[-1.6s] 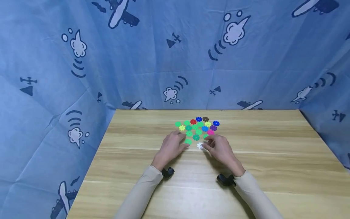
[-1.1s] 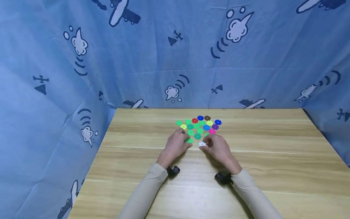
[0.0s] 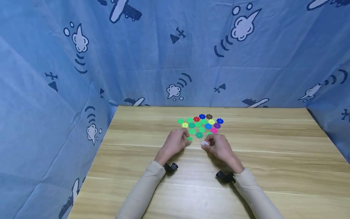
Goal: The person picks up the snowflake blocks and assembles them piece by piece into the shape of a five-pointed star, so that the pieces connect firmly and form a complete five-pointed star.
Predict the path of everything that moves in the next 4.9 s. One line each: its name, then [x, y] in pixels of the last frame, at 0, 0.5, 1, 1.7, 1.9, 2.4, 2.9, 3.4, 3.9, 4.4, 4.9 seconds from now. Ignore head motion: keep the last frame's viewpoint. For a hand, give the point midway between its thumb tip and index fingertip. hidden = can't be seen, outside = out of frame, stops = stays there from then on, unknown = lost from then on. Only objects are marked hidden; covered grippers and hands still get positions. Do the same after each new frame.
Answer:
white snowflake block: [205, 144] [204, 135] [203, 133] [201, 134] [201, 134] [201, 135] [201, 135] [197, 127] [195, 124] stops
light green snowflake block: [189, 139] [192, 135] [195, 133] [195, 134] [196, 134] [197, 135] [198, 135] [193, 128] stops
light green snowflake block: [210, 135] [210, 135] [210, 135] [210, 135] [210, 135] [210, 135] [210, 135] [210, 135] [210, 134] [211, 135] [205, 128]
left hand: [195, 140] [197, 138] [200, 135] [202, 136] [202, 136] [203, 137] [204, 137] [199, 132] stops
right hand: [210, 145] [207, 137] [210, 134] [208, 135] [208, 136] [208, 136] [208, 136] [219, 128] [216, 134] [218, 137] [212, 129]

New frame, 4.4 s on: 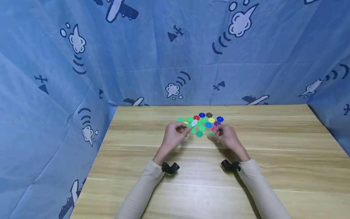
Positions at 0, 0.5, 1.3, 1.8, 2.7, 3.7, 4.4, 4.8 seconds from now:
white snowflake block: [194, 123] [195, 123] [198, 127] [199, 130] [198, 131] [195, 125] [180, 131] [180, 131]
light green snowflake block: [190, 125] [191, 126] [194, 129] [194, 131] [193, 132] [191, 126] [176, 133] [176, 134]
light green snowflake block: [211, 134] [204, 127] [202, 129] [203, 130] [202, 130] [199, 126] [181, 135] [180, 136]
left hand: [197, 129] [197, 129] [200, 131] [201, 132] [199, 133] [195, 129] [180, 132] [180, 133]
right hand: [218, 135] [211, 128] [208, 130] [208, 132] [207, 133] [210, 128] [223, 126] [222, 128]

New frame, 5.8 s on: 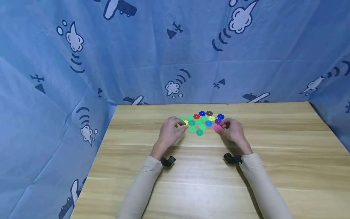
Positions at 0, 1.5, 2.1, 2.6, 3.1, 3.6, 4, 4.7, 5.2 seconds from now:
pink snowflake block: [218, 127] [216, 125] [209, 124] [206, 123] [206, 123] [206, 122] [205, 122] [202, 119] [197, 117]
teal snowflake block: [200, 133] [196, 132] [198, 125] [201, 123] [201, 122] [202, 121] [201, 121] [198, 120] [193, 119]
left hand: [192, 126] [204, 131] [203, 125] [206, 125] [206, 123] [206, 123] [204, 123] [203, 121] [198, 120]
right hand: [224, 128] [223, 126] [217, 124] [214, 123] [214, 124] [213, 123] [212, 124] [218, 120] [225, 121]

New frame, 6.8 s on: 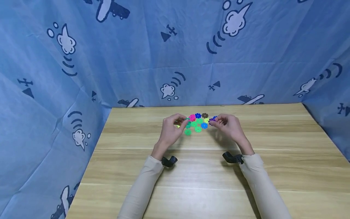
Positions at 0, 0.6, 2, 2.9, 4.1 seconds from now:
pink snowflake block: [192, 118] [193, 119] [194, 124] [194, 124] [170, 121]
teal snowflake block: [188, 121] [189, 122] [190, 124] [191, 125] [166, 124]
purple snowflake block: [212, 120] [201, 123] [197, 124] [198, 124] [170, 126]
left hand: [195, 120] [195, 121] [198, 124] [197, 126] [173, 123]
right hand: [218, 123] [208, 124] [205, 124] [203, 126] [216, 121]

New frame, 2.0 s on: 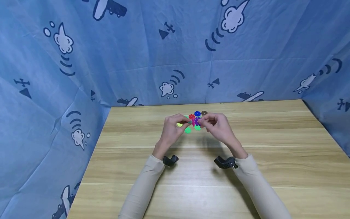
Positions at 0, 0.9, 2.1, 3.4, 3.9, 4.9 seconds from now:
pink snowflake block: [193, 122] [194, 122] [170, 119] hidden [166, 122] [166, 122]
teal snowflake block: [190, 122] [190, 124] [166, 122] hidden [163, 127] [163, 127]
purple snowflake block: [197, 122] [198, 122] [170, 124] hidden [168, 126] [168, 126]
left hand: [197, 122] [196, 124] [172, 122] [190, 126] [194, 131] [194, 134]
right hand: [204, 122] [203, 124] [215, 119] [210, 123] [210, 123] [213, 124]

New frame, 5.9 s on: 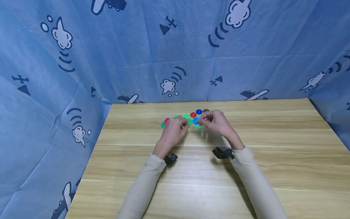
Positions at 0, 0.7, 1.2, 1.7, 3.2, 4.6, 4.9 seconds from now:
light green snowflake block: [199, 127] [199, 127] [199, 127] [199, 127] [204, 123] [195, 120] [194, 120]
right hand: [204, 122] [203, 123] [202, 123] [201, 122] [211, 121] [203, 118] [201, 118]

